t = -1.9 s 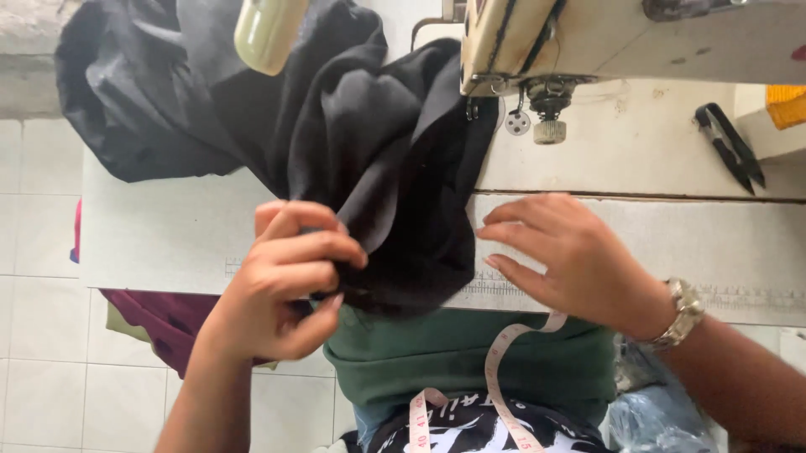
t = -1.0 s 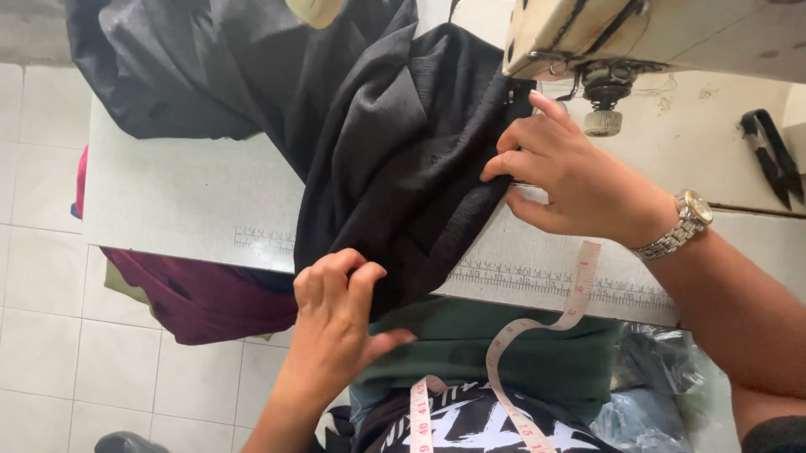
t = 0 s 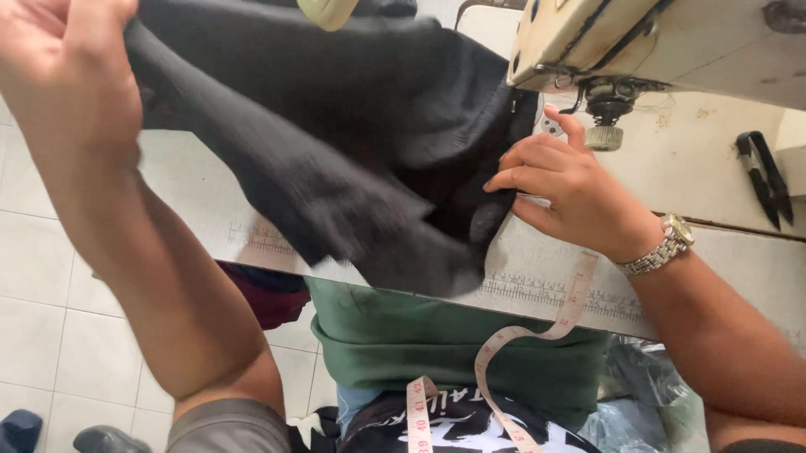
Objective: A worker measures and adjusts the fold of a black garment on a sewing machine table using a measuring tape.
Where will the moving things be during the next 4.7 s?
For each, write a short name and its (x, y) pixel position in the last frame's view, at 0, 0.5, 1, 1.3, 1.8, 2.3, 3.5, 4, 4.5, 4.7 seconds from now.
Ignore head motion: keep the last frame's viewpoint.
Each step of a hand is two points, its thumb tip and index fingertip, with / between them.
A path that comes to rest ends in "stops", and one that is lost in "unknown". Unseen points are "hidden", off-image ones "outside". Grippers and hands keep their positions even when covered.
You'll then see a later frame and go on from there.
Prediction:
black garment: (346, 120) (323, 90) (322, 118) (322, 118) (321, 112) (323, 109) (342, 142) (341, 146) (345, 142) (349, 142)
left hand: (133, 21)/(82, 79) (417, 221)/(396, 190) (315, 246)/(299, 256) (298, 191)/(298, 190) (383, 230)/(373, 232) (401, 243)/(368, 198) (460, 324)/(436, 325) (449, 316)/(425, 319) (435, 306)/(423, 312) (437, 306)/(426, 314)
right hand: (513, 188)/(495, 190) (506, 196)/(496, 186) (502, 193)/(492, 184) (503, 191)/(492, 183) (505, 193)/(495, 185) (507, 192)/(500, 185) (505, 202)/(498, 206) (508, 211)/(494, 210) (477, 207)/(475, 200) (466, 214)/(476, 210)

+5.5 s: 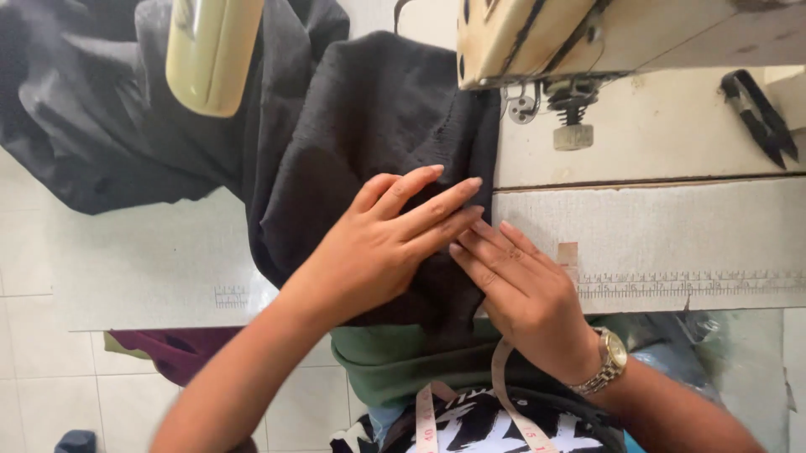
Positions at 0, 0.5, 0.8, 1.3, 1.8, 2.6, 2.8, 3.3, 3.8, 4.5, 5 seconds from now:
black garment: (315, 145) (324, 142) (322, 137) (322, 135) (318, 140) (327, 136) (320, 137) (318, 137) (319, 135) (323, 133) (307, 96)
left hand: (421, 235)/(472, 210) (416, 203)/(406, 193) (382, 156)/(365, 165) (428, 223)/(458, 206) (438, 194)/(451, 165) (427, 203)/(462, 179) (427, 236)/(450, 213) (454, 262)/(465, 217) (479, 250)/(487, 167) (465, 249)/(478, 183) (466, 197)/(483, 133)
right hand: (490, 269)/(456, 249) (485, 268)/(448, 248) (485, 271)/(452, 251) (509, 277)/(470, 254) (498, 269)/(463, 249) (502, 270)/(471, 257) (502, 273)/(469, 257) (496, 276)/(473, 260) (491, 272)/(472, 262) (493, 269)/(468, 248) (489, 233)/(473, 206)

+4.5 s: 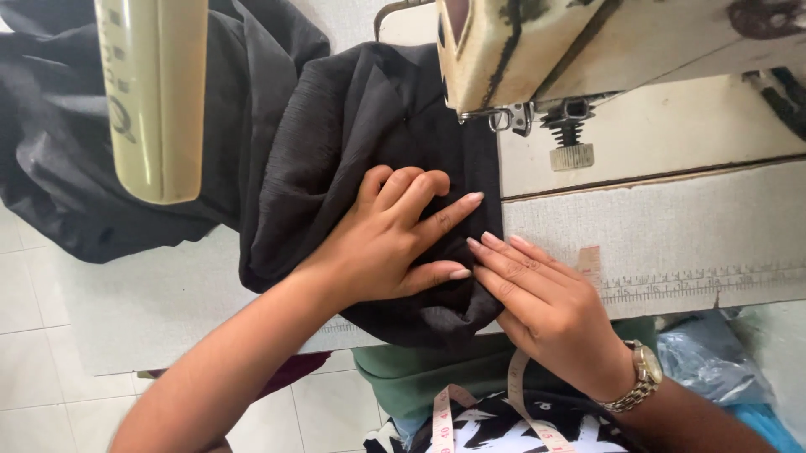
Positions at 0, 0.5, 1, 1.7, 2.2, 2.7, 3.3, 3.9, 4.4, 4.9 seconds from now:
black garment: (309, 164) (287, 129) (273, 142) (276, 153) (276, 162) (279, 180) (291, 200) (281, 203) (277, 207) (276, 218)
left hand: (467, 269)/(475, 197) (463, 214)/(475, 145) (418, 185)/(403, 187) (463, 225)/(467, 157) (459, 220)/(463, 156) (429, 280)/(419, 258) (406, 410)/(386, 396) (320, 323)/(293, 291) (302, 323)/(286, 317) (317, 391)/(325, 382)
right hand: (500, 285)/(471, 266) (492, 247)/(473, 222) (491, 224)/(460, 200) (526, 280)/(494, 237) unknown

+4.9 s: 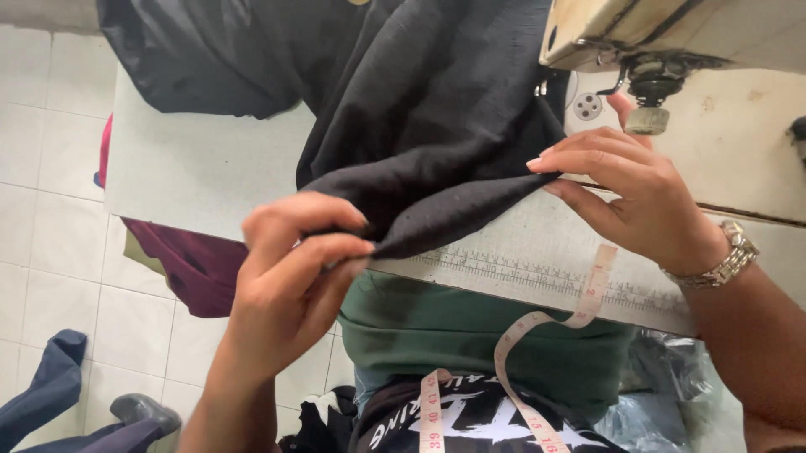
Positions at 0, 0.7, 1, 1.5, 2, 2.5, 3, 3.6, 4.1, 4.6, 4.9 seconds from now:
black garment: (371, 101) (390, 120) (388, 120) (384, 117) (385, 116) (395, 139) (408, 96) (414, 71) (409, 71) (414, 66) (415, 57)
left hand: (364, 254)/(368, 254) (329, 160)/(368, 156) (369, 166)/(366, 127) (363, 149)/(341, 161) (384, 197)/(369, 149) (466, 333)/(413, 337) (515, 327)/(482, 307) (503, 220)/(507, 166) (498, 236)/(497, 171) (503, 235)/(531, 162) (503, 225)/(534, 159)
right hand: (549, 186)/(538, 172) (548, 150)/(547, 143) (546, 147)/(550, 144) (541, 150)/(543, 144) (537, 141)/(535, 136) (515, 196)/(488, 169) (525, 253)/(506, 230) (525, 244)/(514, 228) (526, 243)/(516, 225) (531, 243)/(516, 226) (536, 242)/(518, 222)

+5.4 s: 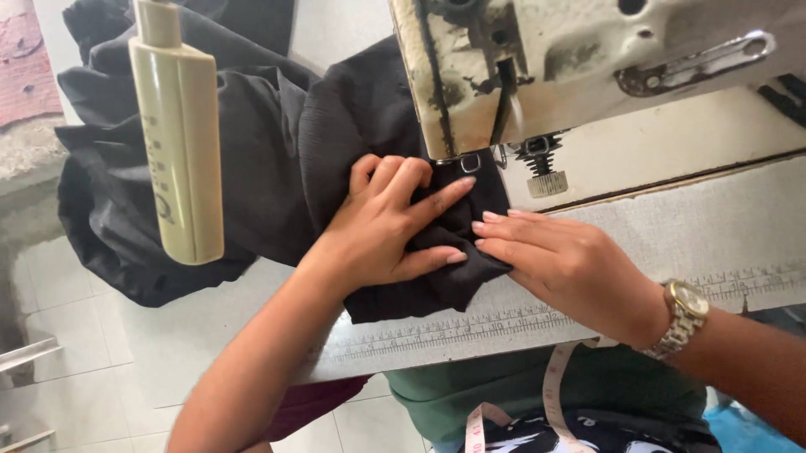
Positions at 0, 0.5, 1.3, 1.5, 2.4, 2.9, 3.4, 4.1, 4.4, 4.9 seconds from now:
black garment: (315, 164) (297, 167) (321, 229) (329, 243) (353, 263) (355, 273) (359, 281) (393, 288) (398, 281) (397, 279)
left hand: (460, 255)/(466, 181) (416, 195)/(400, 198) (458, 431)/(477, 406) (471, 386)/(415, 355) (532, 397)/(495, 367) (429, 367)/(404, 353) (431, 371)/(414, 354) (509, 407)/(492, 444) (485, 401)/(491, 426) (488, 389)/(475, 398)
right hand: (500, 264)/(481, 246) (489, 213)/(466, 201) (523, 229)/(464, 216) (540, 273)/(475, 272) (517, 259)/(506, 266) (515, 286)/(510, 282) (518, 302)/(512, 290) (529, 354)/(530, 350) (521, 350)/(516, 349) (498, 341)/(494, 336)

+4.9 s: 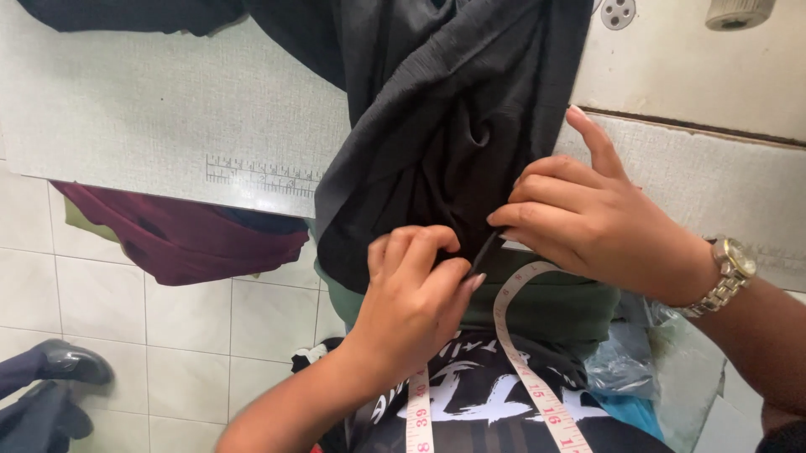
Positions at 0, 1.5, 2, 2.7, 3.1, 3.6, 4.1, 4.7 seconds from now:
black garment: (422, 120) (407, 64) (426, 53) (413, 13) (414, 6) outside outside outside
left hand: (475, 270)/(456, 277) (508, 295)/(507, 234) (521, 290)/(513, 235) (518, 279)/(536, 192) (514, 254)/(544, 165) (512, 201)/(554, 110) (517, 147)/(559, 54) outside
right hand: (506, 226)/(503, 220) (547, 271)/(527, 254) (543, 258)/(529, 249) (537, 266)/(534, 246) (538, 261)/(539, 220) (540, 227)/(550, 168) (541, 185)/(551, 118) (567, 112)/(565, 54)

